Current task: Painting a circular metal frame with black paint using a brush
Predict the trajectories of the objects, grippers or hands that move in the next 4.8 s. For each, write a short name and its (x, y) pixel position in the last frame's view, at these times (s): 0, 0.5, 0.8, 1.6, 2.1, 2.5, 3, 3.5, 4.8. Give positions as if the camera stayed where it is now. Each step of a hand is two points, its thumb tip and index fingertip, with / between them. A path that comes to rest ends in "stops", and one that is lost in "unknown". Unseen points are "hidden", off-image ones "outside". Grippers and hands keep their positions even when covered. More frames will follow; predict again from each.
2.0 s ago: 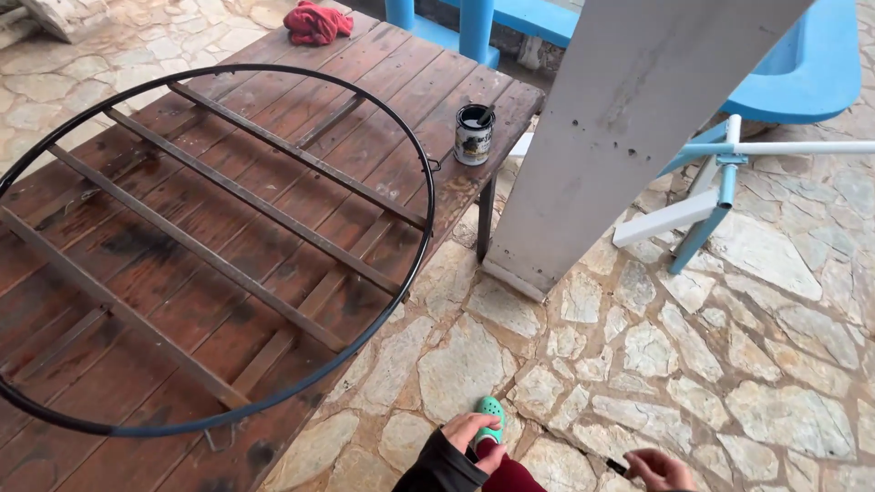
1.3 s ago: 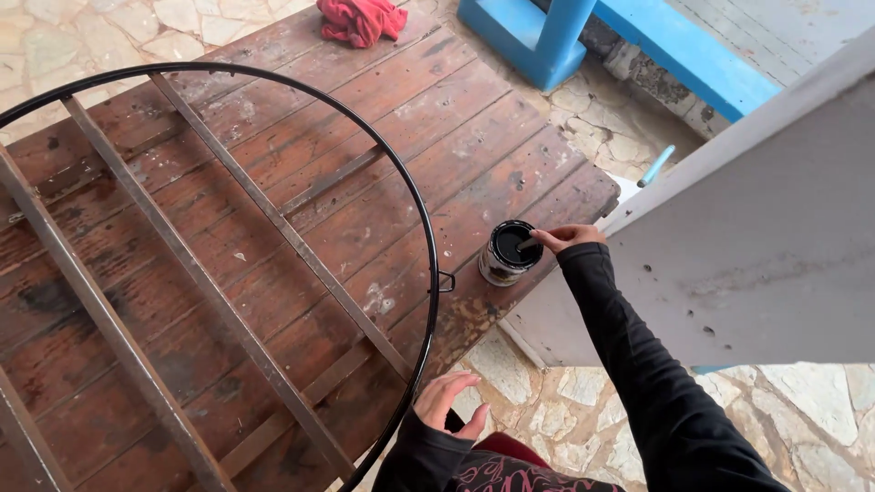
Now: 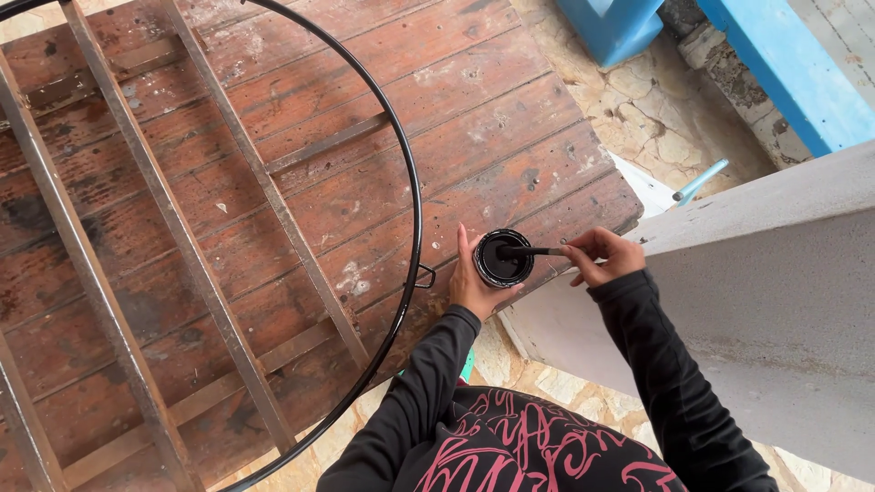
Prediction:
small can of black paint: (502, 260) (498, 267) (496, 284) (468, 318) (463, 323) (475, 339) (462, 383) (393, 435) outside
thin paintbrush: (536, 251) (556, 272) (560, 309) (517, 437) outside (523, 429) outside outside outside
left hand: (519, 289)/(457, 226) (517, 297)/(455, 234) (519, 318)/(458, 252) (485, 356)/(421, 302) (483, 362)/(407, 312) (502, 373)/(419, 333) (497, 410)/(401, 394) (421, 470)/(314, 465) outside
right hand: (564, 249)/(568, 244) (569, 260)/(570, 254) (546, 287)/(543, 277) (576, 316)/(569, 302) (569, 324)/(567, 310) (552, 285)/(550, 288) (530, 321)/(525, 315) (431, 393)/(436, 383) (293, 450)/(304, 447)

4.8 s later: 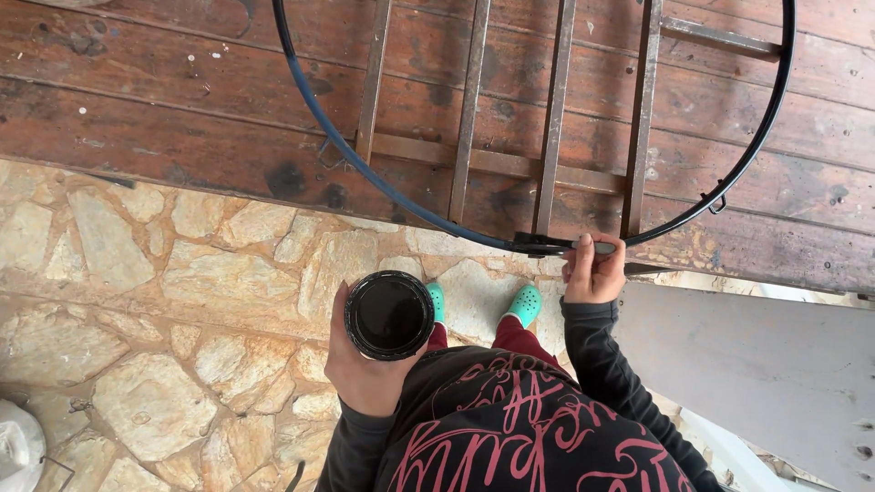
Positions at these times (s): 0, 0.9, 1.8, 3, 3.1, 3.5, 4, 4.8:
small can of black paint: (390, 316) (400, 318) (409, 318) (444, 331) (446, 339) (423, 380) (348, 325) (321, 229)
thin paintbrush: (561, 246) (581, 265) (566, 266) (583, 247) (582, 238) (557, 238) (527, 235) (510, 241)
left hand: (430, 334)/(341, 286) (437, 334)/(355, 286) (447, 334)/(368, 280) (488, 346)/(397, 302) (490, 355)/(395, 310) (468, 387)/(365, 364) (394, 338)/(294, 300) (353, 255)/(287, 179)
right hand: (587, 237)/(588, 243) (592, 274)/(591, 277) (568, 280)/(568, 283) (611, 245)/(607, 247) (616, 236)/(611, 234) (596, 230)/(587, 232) (563, 231)/(556, 233) (554, 245)/(543, 247)

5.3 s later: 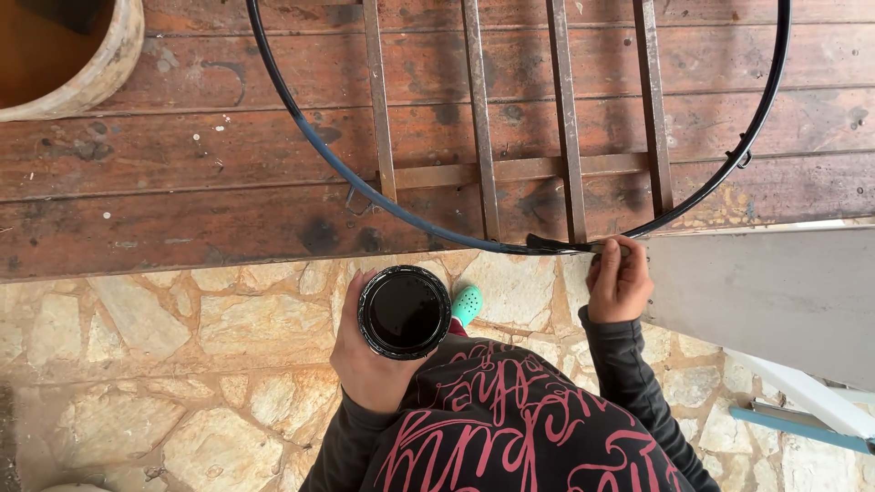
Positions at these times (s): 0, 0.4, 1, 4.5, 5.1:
small can of black paint: (403, 312) (401, 302) (384, 288) (292, 206) (292, 206)
thin paintbrush: (569, 246) (576, 249) (536, 257) (419, 444) (284, 416)
stained pale rag: hidden hidden hidden (93, 428) outside
left hand: (437, 332)/(358, 277) (439, 325)/(358, 267) (421, 309)/(336, 256) (67, 448)/(100, 401) outside/(252, 446)
right hand: (615, 244)/(604, 245) (611, 253)/(604, 250) (569, 262)/(565, 255) outside/(501, 467) outside/(366, 458)

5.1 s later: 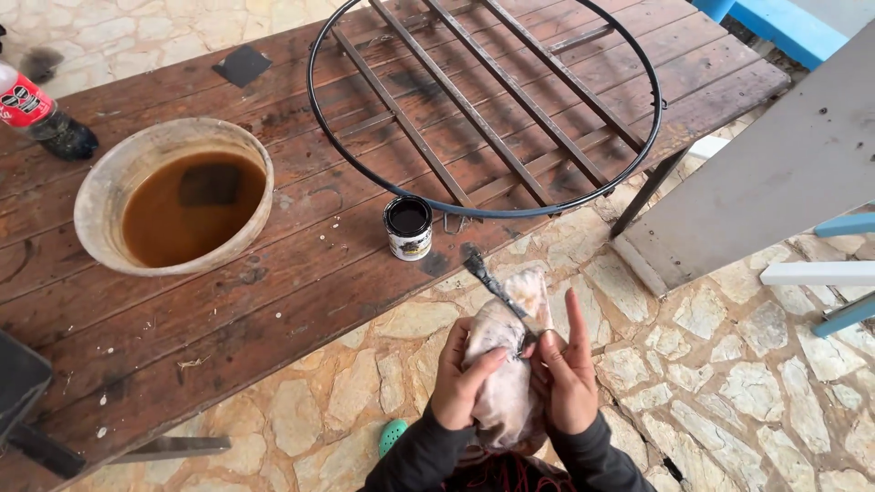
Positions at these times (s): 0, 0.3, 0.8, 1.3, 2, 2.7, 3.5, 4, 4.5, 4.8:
thin paintbrush: (503, 295) (470, 303) (436, 316) (450, 328) (445, 338) (455, 340) (505, 340) (529, 353) (541, 344) (517, 327)
stained pale rag: (503, 362) (481, 363) (451, 412) (457, 417) (450, 430) (461, 423) (475, 421) (480, 413) (503, 385) (490, 377)
left hand: (505, 357)/(493, 328) (493, 338)/(487, 343) (450, 350)/(456, 349) (459, 360)/(441, 379) (455, 374)/(441, 389) (458, 383)/(461, 374) (481, 390)/(475, 374) (481, 404)/(492, 380) (482, 392)/(472, 389) (490, 380)/(477, 383)
right hand: (544, 342)/(570, 292) (498, 351)/(530, 304) (483, 370)/(477, 349) (485, 391)/(497, 392) (487, 405)/(493, 398) (507, 415)/(512, 402) (512, 418)/(505, 400) (510, 407)/(503, 392) (516, 390)/(513, 378) (518, 386)/(510, 378)

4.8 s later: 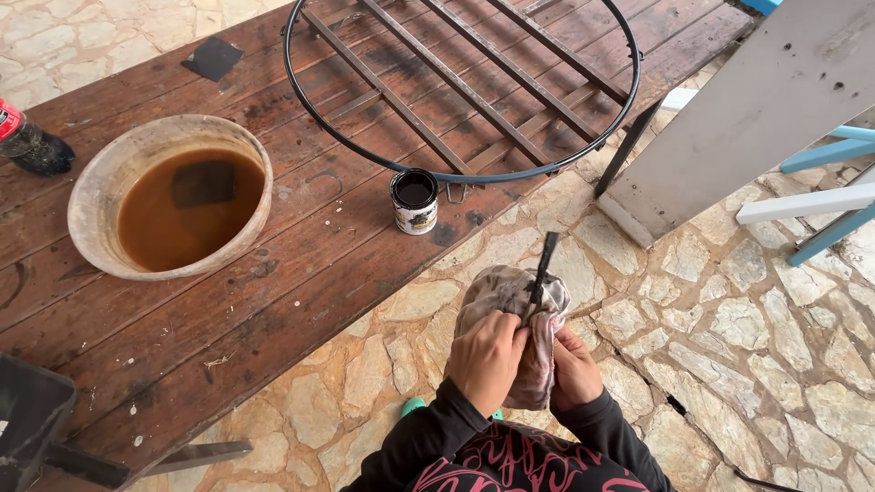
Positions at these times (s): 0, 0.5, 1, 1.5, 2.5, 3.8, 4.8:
thin paintbrush: (540, 277) (537, 279) (565, 288) (577, 290) (567, 286) (574, 304) (504, 285)
stained pale rag: (520, 328) (525, 342) (530, 324) (541, 323) (545, 318) (533, 336) (563, 315)
left hand: (525, 328)/(513, 332) (530, 325)/(520, 333) (544, 337)/(537, 341) (556, 344)/(548, 350) (543, 338)/(530, 351) (538, 335)/(526, 369) (496, 335)/(493, 351)
right hand: (544, 335)/(536, 328) (540, 333)/(536, 337) (551, 331)/(545, 329) (571, 320)/(559, 315) (559, 313)/(554, 314) (582, 317)/(522, 333) (604, 310)/(595, 291)

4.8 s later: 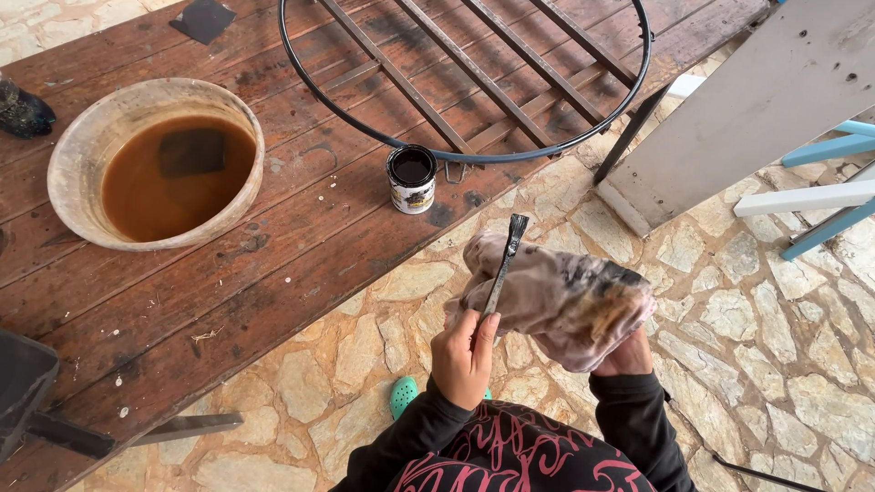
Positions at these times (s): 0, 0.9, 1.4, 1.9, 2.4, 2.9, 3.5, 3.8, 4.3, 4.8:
thin paintbrush: (503, 268) (557, 262) (585, 265) (579, 264) (577, 258) (591, 262) (569, 260) (568, 257) (574, 268) (605, 288)
stained pale rag: (561, 301) (492, 306) (533, 301) (513, 305) (541, 303) (528, 304) (528, 302) (518, 295) (538, 302) (548, 302)
left hand: (493, 319)/(488, 335) (520, 341)/(527, 326) (557, 327)/(553, 346) (560, 319)/(549, 345) (525, 326)/(528, 325) (556, 326)/(545, 349) (542, 325)/(536, 337) (544, 329)/(535, 343) (559, 330)/(550, 349) (567, 322)/(558, 356)
right hand: (602, 297)/(595, 278) (552, 308)/(545, 285) (570, 300)/(565, 277) (571, 301)/(569, 276) (560, 300)/(562, 284) (553, 300)/(547, 285) (545, 304)/(542, 286) (547, 297)/(546, 302) (558, 290)/(562, 291) (558, 304)/(545, 299)

